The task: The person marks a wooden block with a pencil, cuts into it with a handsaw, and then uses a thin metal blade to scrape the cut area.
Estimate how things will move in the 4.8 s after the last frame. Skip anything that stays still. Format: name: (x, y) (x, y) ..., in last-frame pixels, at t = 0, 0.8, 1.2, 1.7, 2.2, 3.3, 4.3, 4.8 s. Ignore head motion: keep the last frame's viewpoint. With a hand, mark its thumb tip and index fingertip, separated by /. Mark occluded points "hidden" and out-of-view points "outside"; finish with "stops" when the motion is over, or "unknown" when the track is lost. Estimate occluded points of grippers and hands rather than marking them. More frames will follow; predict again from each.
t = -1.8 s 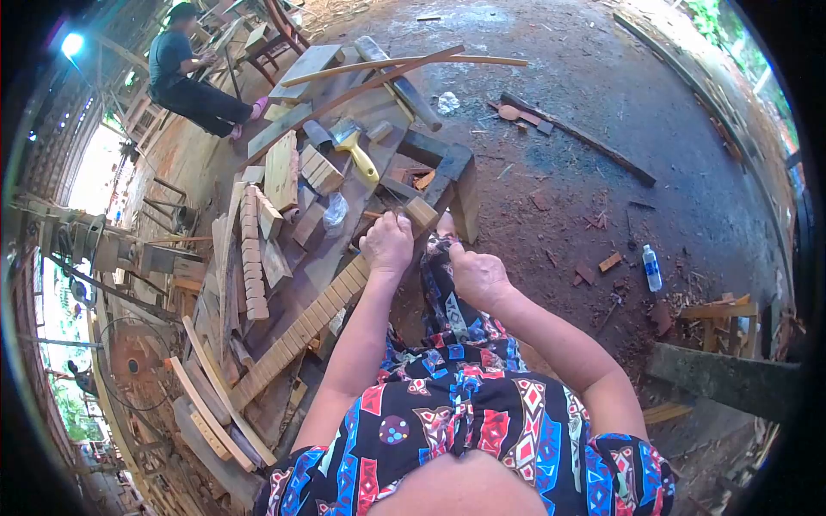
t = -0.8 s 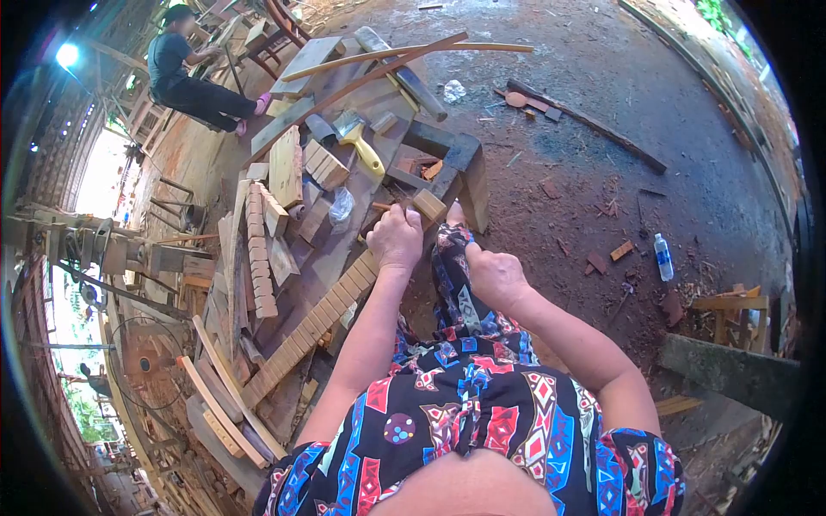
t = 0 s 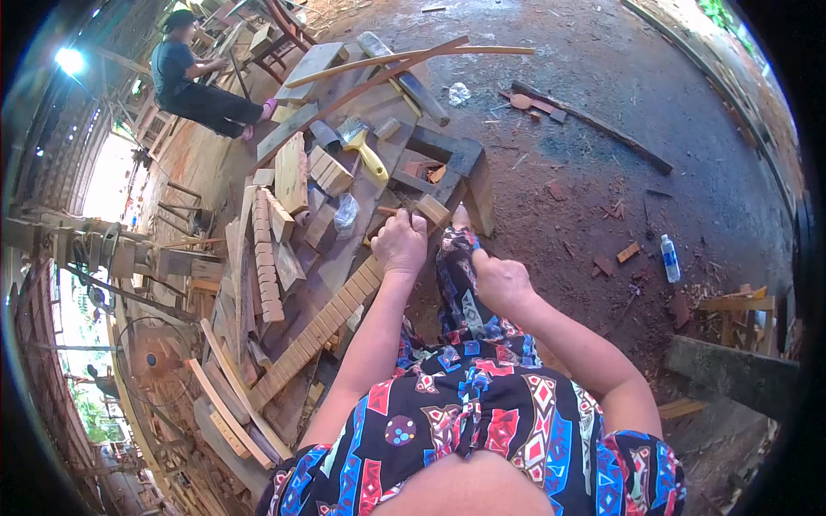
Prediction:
thin metal blade with cloth-wrapped handle: (458, 236) (445, 231) (437, 225) (446, 233) (455, 239) (443, 230) (428, 205) (444, 233)
right hand: (484, 274)/(482, 264) (473, 264)/(473, 254) (466, 257)/(463, 249) (474, 266)/(472, 258) (480, 271)/(478, 262) (468, 257)/(467, 250) (452, 237)/(458, 234) (465, 256)/(466, 249)

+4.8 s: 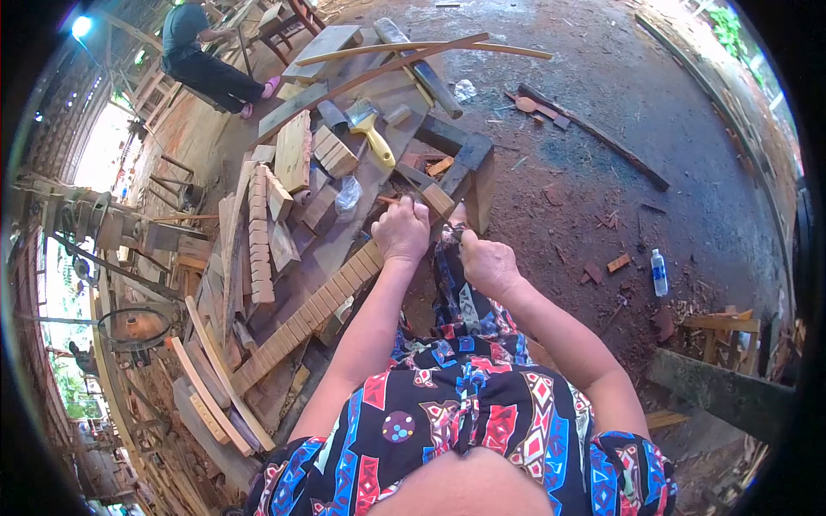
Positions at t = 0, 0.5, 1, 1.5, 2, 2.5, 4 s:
thin metal blade with cloth-wrapped handle: (449, 224) (444, 219) (443, 218) (436, 212) (444, 216) (454, 230) (446, 221)
right hand: (468, 249)/(469, 243) (466, 247)/(466, 240) (466, 244)/(464, 236) (459, 236)/(455, 228) (462, 238)/(469, 238) (477, 260)/(478, 254) (470, 251)/(467, 243)

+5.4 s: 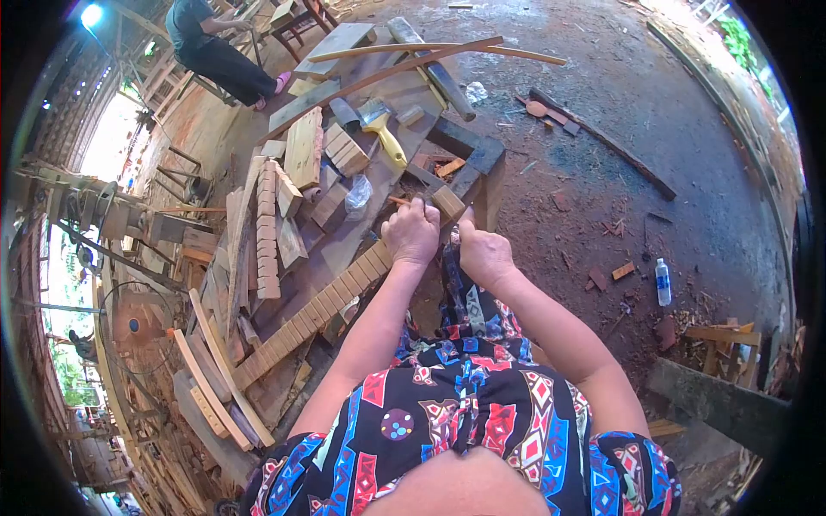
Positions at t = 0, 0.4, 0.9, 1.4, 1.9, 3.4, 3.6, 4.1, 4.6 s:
thin metal blade with cloth-wrapped handle: (450, 221) (448, 218) (448, 219) (451, 213) (459, 222) (465, 235) (457, 228) stops
right hand: (472, 243)/(470, 237) (467, 238)/(467, 232) (470, 242)/(468, 234) (472, 239)/(472, 226) (474, 248)/(483, 246) (489, 268)/(487, 258) (478, 257)/(476, 248) (476, 250)/(475, 243) (475, 249)/(473, 241)

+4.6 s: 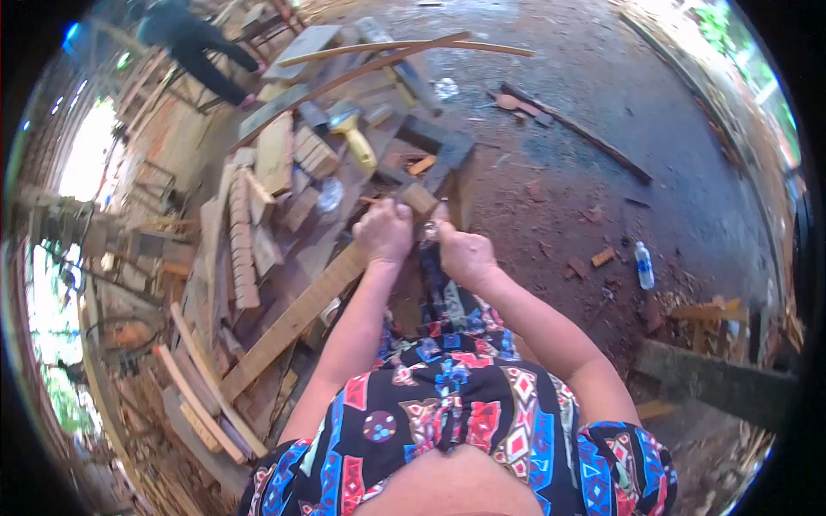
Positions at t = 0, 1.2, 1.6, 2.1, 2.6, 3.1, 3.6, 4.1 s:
thin metal blade with cloth-wrapped handle: (427, 221) (490, 269) (489, 261) (492, 267) (504, 267) (337, 328) (364, 335) (353, 338)
left hand: (398, 206)/(389, 210) (365, 314)/(369, 315) (352, 347)/(365, 345) (379, 375)/(382, 367) (389, 379)/(392, 366) (376, 342)/(409, 327) (396, 336)/(425, 325) (384, 336)/(411, 324)
right hand: (449, 245)/(446, 237) (471, 285)/(472, 286) (466, 285)/(470, 284) (471, 291)/(475, 289) (483, 287)/(486, 284) (393, 376)/(390, 340) unknown

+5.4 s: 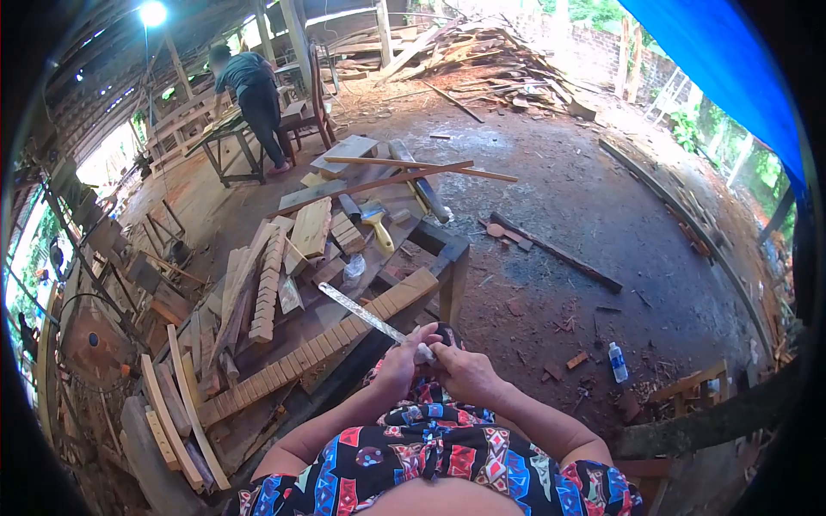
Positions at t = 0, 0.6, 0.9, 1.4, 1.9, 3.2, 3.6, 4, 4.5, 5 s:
thin metal blade with cloth-wrapped handle: (378, 324) (458, 279) (472, 275) (478, 282) (484, 299) (472, 331) stops
left hand: (413, 329)/(433, 327) (439, 359)/(442, 349) (438, 356)/(427, 337) (442, 380)/(437, 366) (444, 386)/(442, 373) (452, 404)/(446, 387) (453, 403)/(447, 386) (453, 402)/(446, 386) (455, 402)/(448, 388) (418, 310)/(409, 288)
right hand: (439, 374)/(434, 351) (464, 327)/(462, 326) (475, 321)/(472, 317) (475, 320)/(474, 318) (479, 329)/(475, 331) (465, 350)/(462, 347) (466, 349)/(463, 347) (466, 349)/(463, 347) (468, 349)/(463, 349) (472, 349)/(469, 350)

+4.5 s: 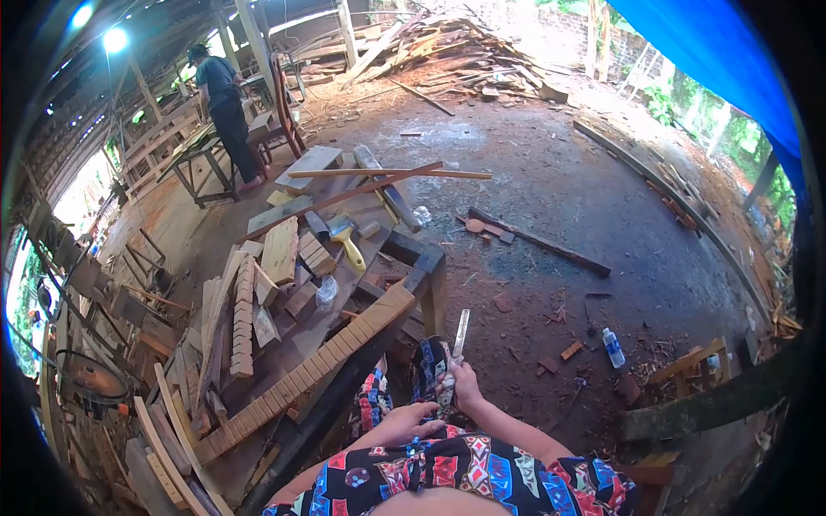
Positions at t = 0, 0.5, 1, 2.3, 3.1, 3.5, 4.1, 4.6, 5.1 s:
thin metal blade with cloth-wrapped handle: (458, 347) (462, 348) (447, 297) (413, 311) (420, 320) (409, 312) (415, 312) (417, 318) (417, 319)
left hand: (443, 425)/(436, 408) (393, 337)/(381, 314) (394, 325)/(368, 294) (401, 316)/(378, 299) stops
right hand: (453, 363)/(449, 363) (457, 363)/(455, 364) (460, 336)/(462, 320) (431, 330)/(433, 324) (443, 344)/(444, 338) (428, 330)/(429, 323) (431, 327)/(438, 326) (438, 341)/(440, 335) (439, 340)/(439, 334)

